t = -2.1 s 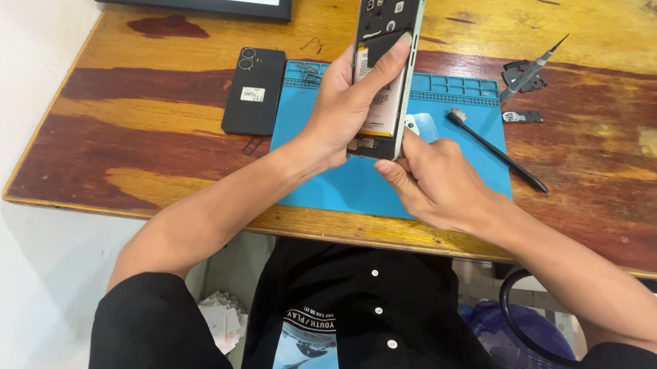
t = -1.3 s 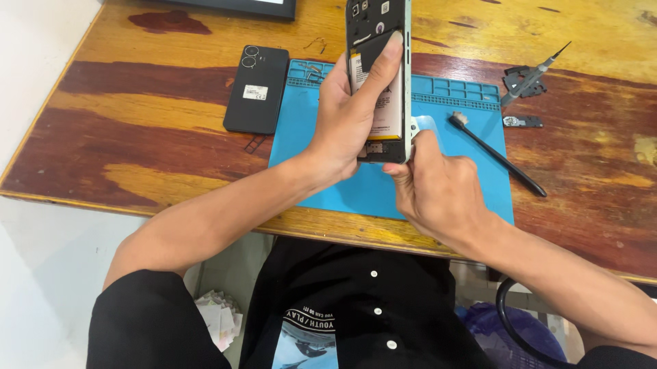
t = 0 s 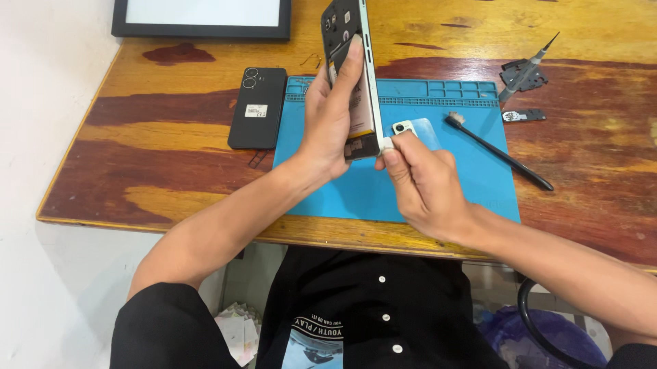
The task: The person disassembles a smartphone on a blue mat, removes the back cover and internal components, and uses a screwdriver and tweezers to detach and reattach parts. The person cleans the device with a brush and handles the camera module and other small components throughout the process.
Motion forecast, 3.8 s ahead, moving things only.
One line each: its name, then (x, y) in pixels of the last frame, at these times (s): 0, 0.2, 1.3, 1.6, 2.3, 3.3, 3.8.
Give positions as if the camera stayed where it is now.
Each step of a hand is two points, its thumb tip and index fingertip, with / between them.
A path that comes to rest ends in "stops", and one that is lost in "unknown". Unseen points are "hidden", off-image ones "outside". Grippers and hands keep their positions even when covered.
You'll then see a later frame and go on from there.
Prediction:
opened smartphone body with battery: (356, 87) (357, 88) (374, 85) (373, 87) (360, 84) (369, 82) (364, 74)
black phone midframe: (343, 28) (345, 31) (385, 33) (381, 34) (359, 32) (372, 23) (361, 15)
left hand: (354, 50)/(369, 63) (356, 51)/(372, 66) (387, 57)/(396, 76) (386, 55)/(393, 77) (366, 49)/(383, 62) (379, 52)/(384, 70) (377, 46)/(380, 57)
right hand: (384, 152)/(383, 162) (384, 158)/(382, 164) (373, 178)/(393, 186) (367, 166)/(404, 170) (369, 168)/(397, 168) (389, 145)/(401, 170) (392, 142)/(409, 181)

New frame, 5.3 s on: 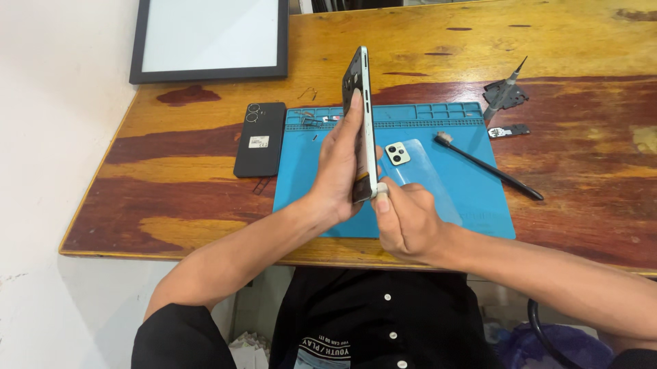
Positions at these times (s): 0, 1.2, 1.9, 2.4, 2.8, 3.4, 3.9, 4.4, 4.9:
opened smartphone body with battery: (364, 128) (346, 107) (374, 153) (381, 160) (378, 150) (372, 149) (361, 139) (356, 136) (329, 115)
black phone midframe: (355, 80) (330, 65) (378, 102) (391, 111) (397, 102) (389, 100) (367, 93) (407, 99) (399, 138)
metal pry tool: (382, 189) hidden (442, 131) (447, 126) (449, 119) (443, 113) (415, 118) (427, 114) (429, 119)
left hand: (354, 97)/(370, 128) (357, 91)/(353, 82) (385, 113)/(394, 118) (403, 148)/(401, 123) (396, 138)/(394, 106) (351, 91)/(399, 107) (327, 87)/(374, 94) (321, 98)/(373, 104) (286, 78)/(344, 83)
right hand: (379, 198)/(379, 207) (395, 120)/(403, 115) (413, 112)/(412, 117) (428, 110)/(424, 106) (425, 91)/(425, 100) (423, 86)/(414, 88) (383, 131)/(388, 118) (399, 126)/(398, 120) (427, 146)/(429, 137)

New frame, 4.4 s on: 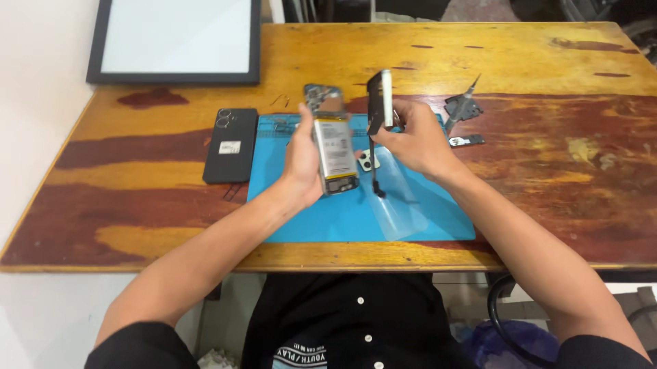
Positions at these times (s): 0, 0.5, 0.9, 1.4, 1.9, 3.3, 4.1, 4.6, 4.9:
opened smartphone body with battery: (333, 140) (306, 119) (315, 124) (321, 141) (314, 135) (310, 133) (305, 130) (316, 113) (313, 132)
black phone midframe: (379, 108) (372, 145) stops
metal pry tool: (398, 121) (399, 127) (396, 131) (359, 169) (360, 160) (365, 159) (376, 180) (384, 195) (363, 213)
thin pale green side strip: hidden hidden hidden (332, 167) (333, 155) (335, 148) (333, 130) (332, 120) (330, 120)
left hand: (299, 103)/(348, 111) (264, 82)/(321, 89) (274, 82)/(331, 89) (287, 98)/(300, 73) (315, 99)/(305, 93) (328, 106)/(306, 102) (259, 78)/(310, 84) (289, 81)/(312, 87) (290, 96)/(343, 112)
right hand: (373, 131)/(372, 126) (399, 152)/(400, 143) (398, 153)/(400, 145) (338, 174)/(340, 162) (336, 163)/(341, 157) (347, 158)/(347, 146) (343, 195)/(341, 172) (341, 173)/(344, 150) (325, 215)/(329, 188)

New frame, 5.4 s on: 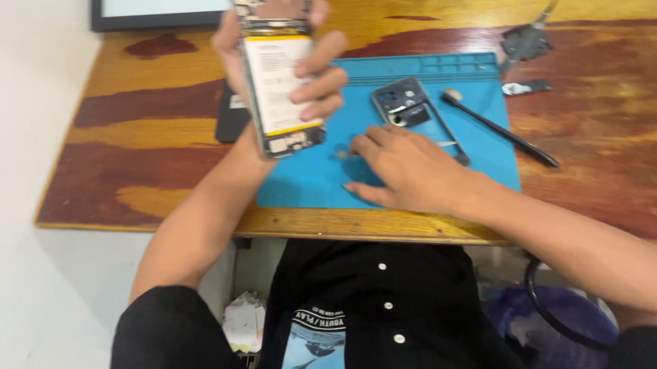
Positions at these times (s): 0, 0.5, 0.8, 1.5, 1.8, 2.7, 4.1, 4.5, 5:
opened smartphone body with battery: (281, 72) (308, 63) (307, 66) (310, 73) (309, 69) (307, 74) (324, 80) (330, 83) (338, 87)
metal pry tool: (395, 150) (351, 141) stops
thin pale green side strip: (337, 74) (334, 75) (338, 73) (341, 88) (342, 92) (335, 109) (352, 114) (356, 112) (362, 107)
left hand: (225, 13)/(306, 26) (293, 18)/(306, 35) (291, 22)/(302, 30) (306, 36)/(297, 37) (311, 38)/(298, 38) (302, 36)/(306, 39) (339, 45)/(326, 46) (345, 49)/(332, 43) (352, 53)/(343, 51)
right hand: (353, 190)/(358, 155) (360, 127)/(357, 113) (353, 123)/(354, 114) (355, 130)/(354, 114) (355, 135)/(356, 127) (350, 155)/(353, 142) (358, 154)/(362, 143) (361, 146)/(358, 130) (360, 133)/(361, 110)

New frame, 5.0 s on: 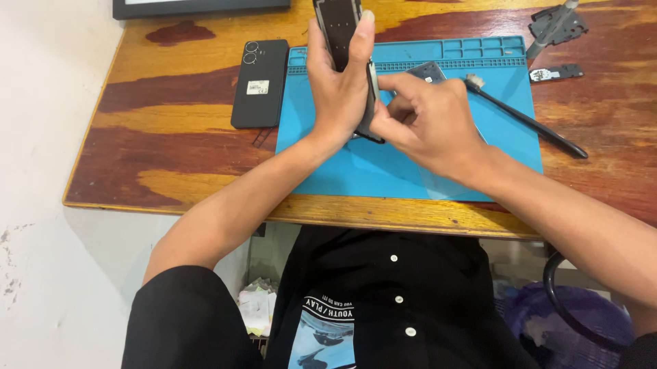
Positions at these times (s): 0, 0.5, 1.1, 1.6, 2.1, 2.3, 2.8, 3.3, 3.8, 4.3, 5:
opened smartphone body with battery: (351, 64) (353, 65) (312, 55) (309, 78) (314, 100) (317, 99) (310, 107) stops
black phone midframe: (426, 74) (426, 74) (426, 74) (426, 74) (426, 74) (426, 74) (399, 62) (367, 42) (354, 34) stops
thin pale green side strip: (375, 84) (386, 71) (420, 65) (425, 68) (438, 68) (443, 63) (442, 62) (418, 52) (395, 51) stops
left hand: (366, 26)/(357, 26) (363, 22)/(359, 34) outside/(332, 29) (335, 54)/(307, 10) (326, 90)/(285, 55) (325, 91)/(289, 58) (405, 64)/(385, 38) (371, 24)/(360, 23) (359, 29)/(370, 13) (362, 31)/(374, 21) (357, 30)/(369, 20)
right hand: (372, 111)/(374, 88) (387, 91)/(388, 82) (426, 80)/(435, 74) (429, 79)/(437, 74) (445, 80)/(456, 77) (451, 77)/(460, 70) (450, 74)/(455, 65) (429, 57)/(431, 48) (416, 54)/(415, 46) (411, 53)/(411, 47) (415, 50)/(416, 44)

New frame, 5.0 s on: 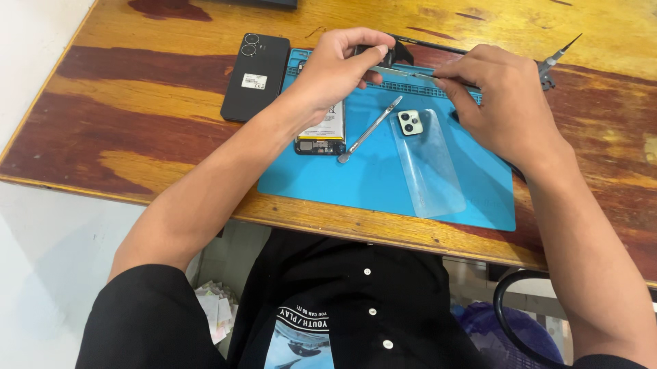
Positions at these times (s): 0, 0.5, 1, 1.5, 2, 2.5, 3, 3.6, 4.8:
black phone midframe: (388, 54) (395, 56) (395, 60) (392, 55) (401, 55) (419, 62) (427, 60) (424, 56) (380, 63)
thin pale green side strip: (421, 76) (420, 78) (423, 81) (423, 76) (433, 73) (431, 81) (433, 78) (440, 75) (401, 91)
left hand: (384, 52)/(394, 44) (387, 54)/(397, 47) (408, 74)/(406, 52) (401, 61)/(403, 57) (406, 71)/(407, 62) (411, 88)/(422, 77) (413, 88)/(425, 76) (405, 81)/(417, 42) (382, 69)/(369, 29)
right hand: (440, 82)/(442, 77) (438, 87)/(438, 77) (439, 87)/(438, 76) (441, 84)/(440, 76) (444, 84)/(438, 67) (438, 92)/(437, 77) (437, 88)/(434, 74) (438, 82)/(438, 67) (408, 102)/(403, 85)

